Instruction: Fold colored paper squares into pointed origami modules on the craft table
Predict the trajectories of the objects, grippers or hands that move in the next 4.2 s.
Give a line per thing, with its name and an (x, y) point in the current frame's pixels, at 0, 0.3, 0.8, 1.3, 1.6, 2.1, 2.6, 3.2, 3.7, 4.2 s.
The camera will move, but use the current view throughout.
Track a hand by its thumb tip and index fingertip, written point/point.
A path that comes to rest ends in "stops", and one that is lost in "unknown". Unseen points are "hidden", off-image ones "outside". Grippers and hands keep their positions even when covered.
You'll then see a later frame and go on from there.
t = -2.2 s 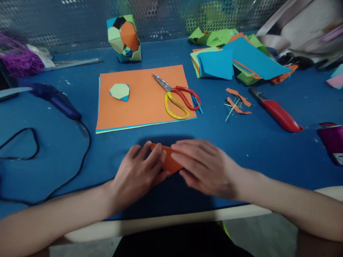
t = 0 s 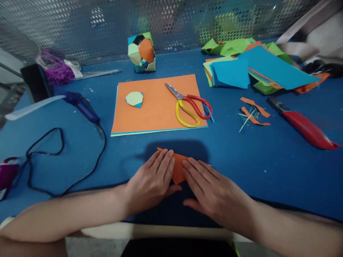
small orange origami paper square: (179, 167) (177, 165) (184, 160) (175, 159) (171, 162) (174, 187) (172, 163) (174, 151) (171, 142) (174, 144)
left hand: (181, 187)/(175, 159) (171, 169)/(164, 146) (158, 153)/(167, 140) (169, 154)/(170, 136) (165, 151)/(172, 134) (172, 165)/(185, 148) (174, 160)/(170, 147) (178, 161)/(172, 145) (168, 149)/(168, 137) (165, 143)/(171, 138)
right hand: (182, 196)/(183, 170) (187, 177)/(182, 165) (198, 155)/(190, 153) (195, 165)/(186, 158) (194, 170)/(183, 163) (182, 162)/(184, 166) (187, 154)/(189, 153) (191, 145)/(189, 148) (196, 143)/(188, 151) (194, 144)/(187, 148)

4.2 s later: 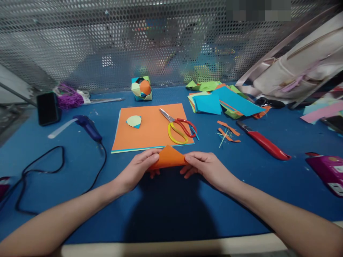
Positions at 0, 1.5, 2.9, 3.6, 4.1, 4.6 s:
small orange origami paper square: (168, 158) (175, 164) (176, 166) (175, 172) stops
left hand: (161, 156)/(166, 153) (166, 168)/(161, 146) (159, 161)/(162, 167) (155, 161)/(160, 164) (151, 162)/(153, 166) (152, 161)/(154, 165)
right hand: (184, 157)/(179, 162) (185, 158)/(188, 157) (184, 156)/(184, 155) (185, 171)/(177, 171) (185, 173)/(179, 174) (186, 175)/(178, 175)

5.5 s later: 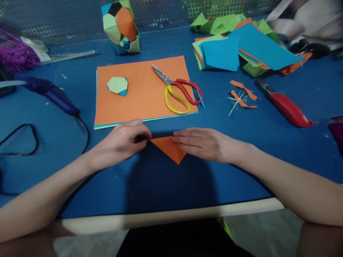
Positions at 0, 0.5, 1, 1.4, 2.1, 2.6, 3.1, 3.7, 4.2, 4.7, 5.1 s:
small orange origami paper square: (173, 148) (173, 147) (173, 148) (173, 148) (173, 147) (176, 147) (176, 143) (172, 147) (168, 145) (170, 144) (173, 156)
left hand: (145, 139)/(150, 140) (146, 139)/(148, 141) (144, 138)/(149, 138) (168, 167)/(177, 163) (171, 168)/(178, 164) (172, 171)/(178, 165) (174, 178)/(180, 172) (174, 178)/(177, 167) (182, 187)/(177, 170) (185, 192)/(176, 174) (185, 194)/(176, 177)
right hand: (186, 151)/(178, 153) (187, 151)/(178, 152) (186, 152)/(178, 151) (185, 150)/(176, 150) (185, 151)/(178, 149) (200, 131)/(201, 138) (167, 199)/(160, 158) (174, 183)/(170, 139) (190, 197)/(165, 149) (179, 193)/(158, 153) (174, 181)/(154, 147)

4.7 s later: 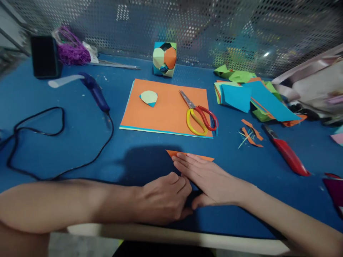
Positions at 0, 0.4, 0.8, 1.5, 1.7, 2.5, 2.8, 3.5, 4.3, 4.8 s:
small orange origami paper square: (186, 158) (186, 171) (186, 168) (188, 166) (187, 166) (194, 162) (200, 162) (197, 161) (191, 157) (185, 161)
left hand: (196, 210)/(187, 189) (194, 212)/(185, 193) (193, 211)/(183, 193) (183, 174)/(187, 169) (181, 174)/(186, 162) (180, 162)/(184, 152) (183, 152)/(185, 152) (187, 153)/(186, 146) (172, 143)/(173, 145) (170, 141)/(172, 144)
right hand: (188, 209)/(172, 164) (184, 196)/(169, 157) (184, 188)/(165, 156) (185, 202)/(181, 157) (186, 203)/(184, 156) (204, 169)/(200, 152) (209, 158)/(214, 135) (207, 159)/(208, 133) (206, 161)/(206, 136) (205, 170)/(192, 164)

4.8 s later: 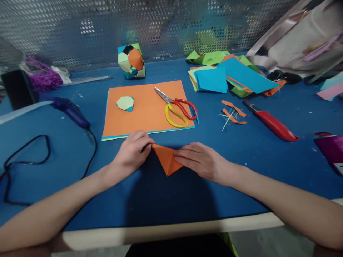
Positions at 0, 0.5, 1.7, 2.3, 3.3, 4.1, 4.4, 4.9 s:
small orange origami paper square: (169, 158) (169, 160) (172, 159) (173, 155) (172, 155) (176, 160) stops
left hand: (150, 143)/(155, 145) (160, 162)/(164, 161) (166, 173)/(164, 159) (171, 177)/(171, 162) (157, 154)/(156, 158) (155, 155)/(159, 157) (157, 158)/(163, 158) (159, 163)/(171, 158)
right hand: (187, 162)/(175, 159) (186, 166)/(176, 162) (193, 162)/(188, 161) (193, 150)/(187, 154) (185, 162)/(178, 144) (190, 148)/(184, 151) (189, 151)/(183, 154) (185, 152)/(179, 153)

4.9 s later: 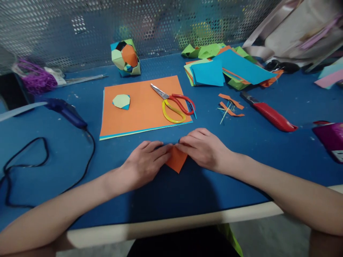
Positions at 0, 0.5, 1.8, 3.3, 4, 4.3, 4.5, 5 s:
small orange origami paper square: (176, 158) (175, 156) (170, 145) (158, 146) (158, 150) (159, 151) (160, 154) (160, 160)
left hand: (158, 160)/(170, 154) (155, 162)/(155, 161) (172, 159)/(171, 144) (149, 136)/(151, 127) (148, 133)/(153, 127) (148, 134)/(154, 128) (150, 137)/(155, 132) (155, 143)/(154, 142)
right hand: (183, 147)/(178, 149) (196, 142)/(196, 148) (183, 140)/(181, 130) (168, 135)/(167, 133) (166, 137)/(165, 136) (166, 136)/(165, 136) (165, 136)/(163, 139) (162, 141)/(166, 141)

